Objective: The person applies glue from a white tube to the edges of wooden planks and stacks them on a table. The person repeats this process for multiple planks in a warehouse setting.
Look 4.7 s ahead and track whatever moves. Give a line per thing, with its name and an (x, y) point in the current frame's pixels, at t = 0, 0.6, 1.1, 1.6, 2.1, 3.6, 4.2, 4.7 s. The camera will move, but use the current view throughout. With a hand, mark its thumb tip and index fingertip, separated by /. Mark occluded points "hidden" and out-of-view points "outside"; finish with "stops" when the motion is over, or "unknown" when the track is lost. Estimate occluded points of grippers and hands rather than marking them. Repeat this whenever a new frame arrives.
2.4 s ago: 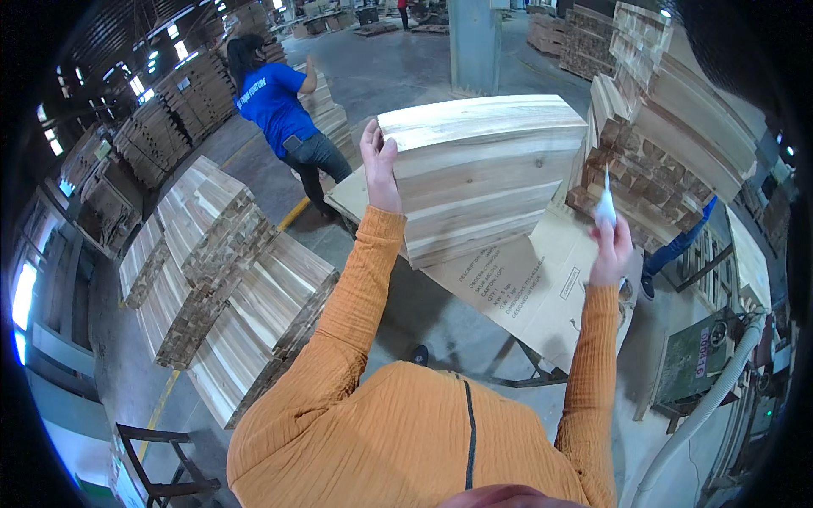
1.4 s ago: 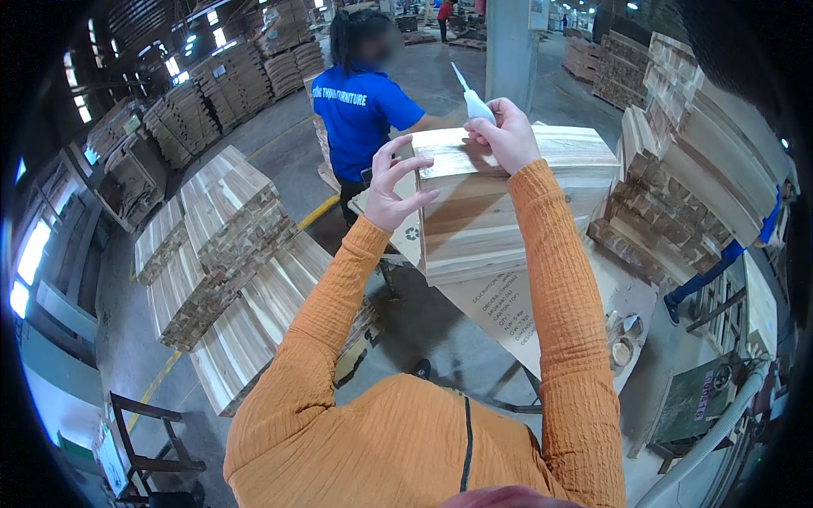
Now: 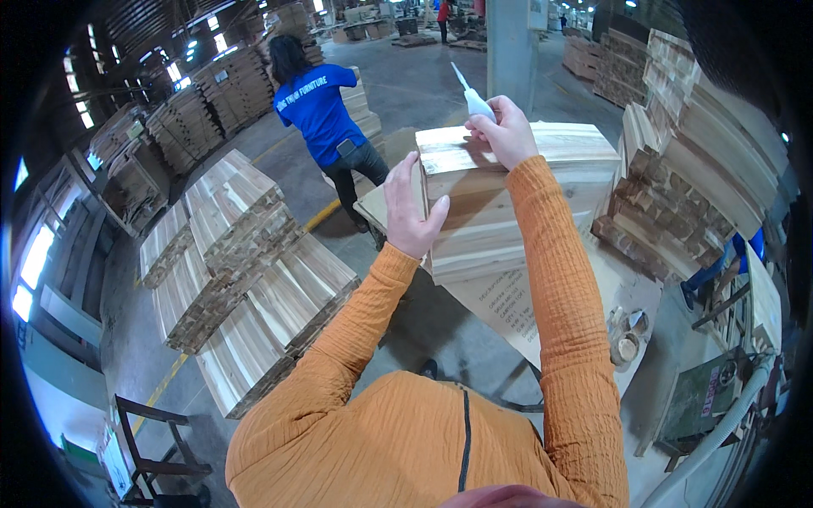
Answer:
white glue bottle: (476, 104) (480, 127) (466, 139) (456, 139) (491, 113) (466, 113) (468, 122) (466, 123)
bundle of knotty wooden panels: (506, 203) (518, 191) (521, 191) (520, 189) (518, 190) (507, 192) (507, 195) hidden
left hand: (440, 197)/(414, 156) (417, 163)/(418, 139) (420, 164)/(415, 141) (424, 161)/(411, 141) (417, 153)/(426, 134) (460, 183)/(419, 149) (458, 186)/(419, 151) unknown
right hand: (474, 118)/(479, 111) (471, 134)/(471, 129) (457, 150)/(458, 139) (447, 151)/(450, 143) (478, 119)/(478, 114) (470, 97)/(470, 105) (466, 102)/(466, 114) (464, 104)/(465, 116)

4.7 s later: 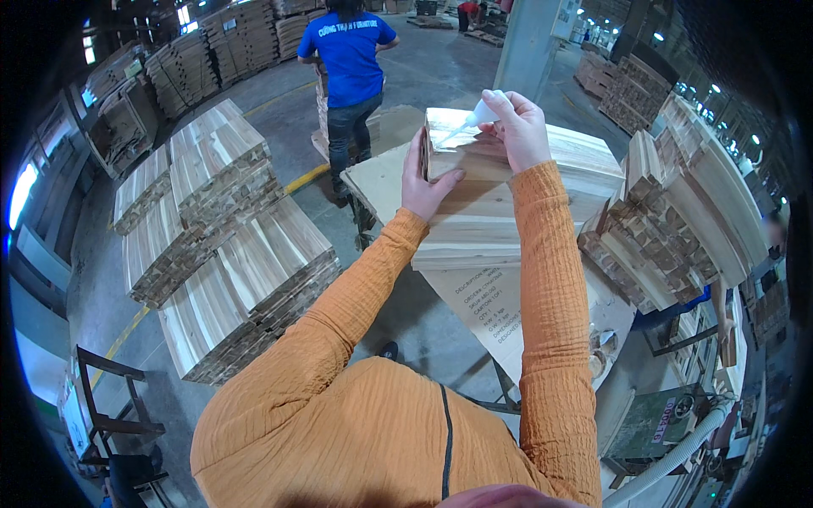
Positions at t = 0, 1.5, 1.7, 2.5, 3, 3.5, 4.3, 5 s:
white glue bottle: (485, 112) (483, 119) (483, 113) (484, 112) (483, 114) (484, 115) (485, 115) (509, 103)
right hand: (488, 92)/(485, 104) (485, 98)/(482, 109) (484, 93)/(481, 104) (488, 92)/(483, 101) (487, 93)/(484, 102) (487, 95)/(484, 106) (488, 93)/(485, 105) (526, 91)/(516, 99)

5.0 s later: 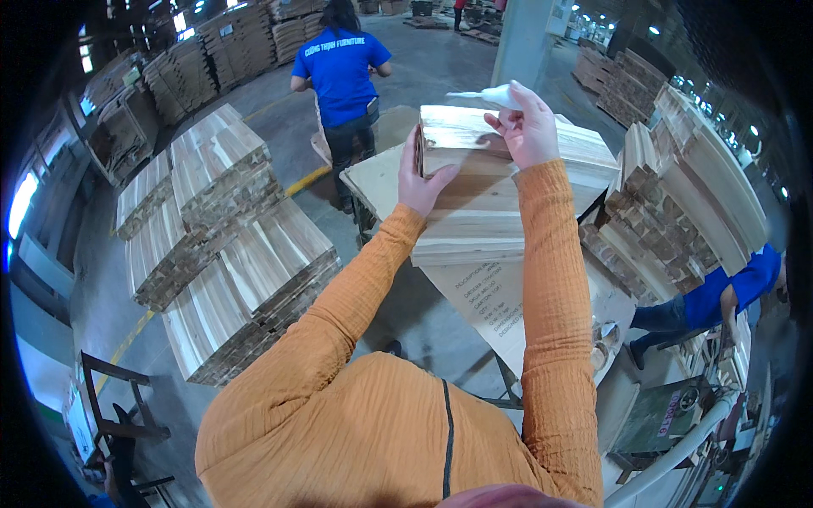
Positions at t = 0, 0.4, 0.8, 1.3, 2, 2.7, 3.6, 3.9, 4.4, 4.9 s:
white glue bottle: (499, 97) (580, 297) (568, 396) (581, 380) (576, 374) hidden hidden hidden hidden hidden
bundle of knotty wooden panels: (506, 188) (513, 189) (491, 192) (498, 186) (499, 185) (526, 202) (522, 294) (521, 297) (390, 268) (177, 267)
left hand: (456, 170)/(419, 129) (459, 170)/(421, 128) (426, 156)/(393, 128) (442, 169)/(408, 128) (463, 198)/(423, 134) (448, 254)/(421, 177) (428, 248)/(446, 263) (437, 256)/(447, 266) (301, 261)/(300, 259) (137, 322)/(143, 319)
right hand: (515, 84)/(506, 93) (591, 295)/(581, 292) (563, 395)/(564, 395) (576, 376)/(583, 383) (581, 370)/(575, 368) (610, 296)/(593, 282) (628, 320)/(613, 304) (625, 331)/(610, 315) (513, 265)/(501, 246) (231, 188)/(223, 202)

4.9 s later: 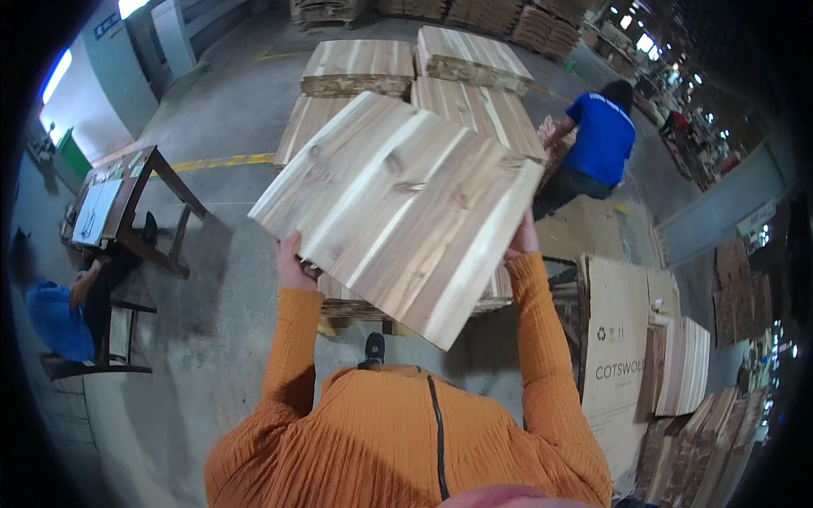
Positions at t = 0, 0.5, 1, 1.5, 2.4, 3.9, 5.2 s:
bundle of knotty wooden panels: (400, 213) (313, 213) (332, 165) (344, 126) (346, 125) (336, 115) (336, 115)
left hand: (296, 234)/(298, 225) (244, 249)/(236, 248) (284, 202)/(273, 223) (306, 142)/(288, 159) (289, 139)/(282, 155) (378, 117)/(365, 106) (376, 119)/(368, 104)
right hand: (528, 200)/(499, 195) (415, 169)/(394, 176) (447, 163)/(432, 168) (495, 294)/(484, 298) (465, 327)/(464, 332) (560, 151)/(547, 153) (512, 66)/(503, 74)

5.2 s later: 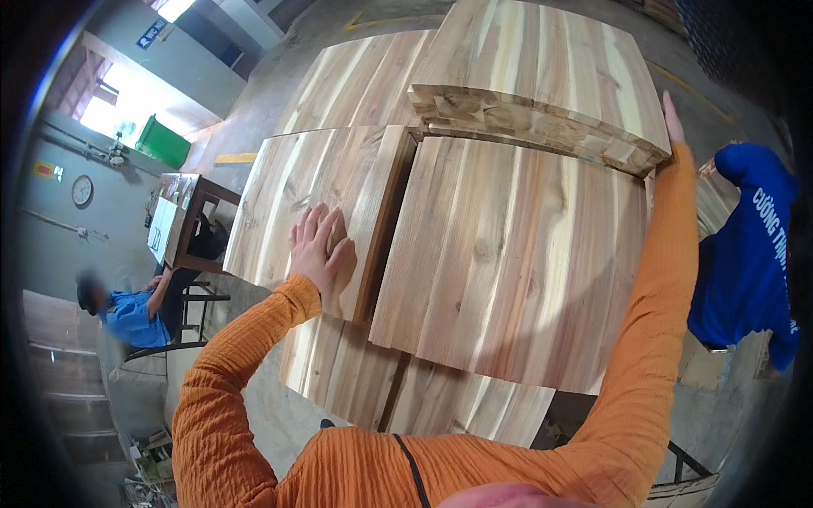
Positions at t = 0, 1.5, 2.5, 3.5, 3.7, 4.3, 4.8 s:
left hand: (344, 241)/(335, 209) (419, 95)/(395, 100) (492, 337)/(491, 293) outside/(436, 504) outside outside outside
right hand: (656, 90)/(639, 98) (648, 110)/(631, 105) outside outside stops

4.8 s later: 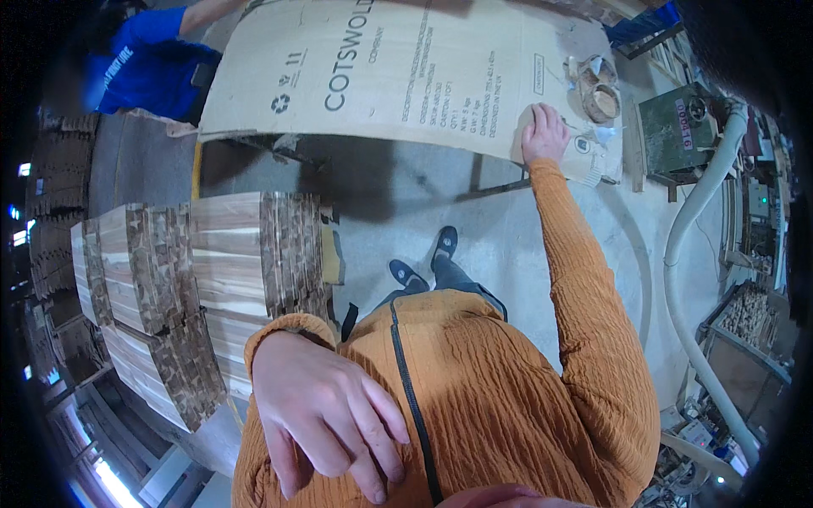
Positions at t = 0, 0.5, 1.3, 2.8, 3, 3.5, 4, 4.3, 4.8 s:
left hand: (293, 495)/(311, 451) (366, 274)/(358, 284) (370, 301)/(367, 298) (354, 295)/(349, 293) (353, 275)/(350, 272) (366, 113)/(360, 117) (346, 144)/(349, 143) (339, 156)/(342, 153) (282, 46)/(297, 49)
right hand: (530, 123)/(535, 105) (533, 120)/(535, 102) (534, 118)/(535, 103) (534, 123)/(536, 106) (534, 126)/(536, 107) outside/(481, 5) outside outside (520, 51)/(509, 58)

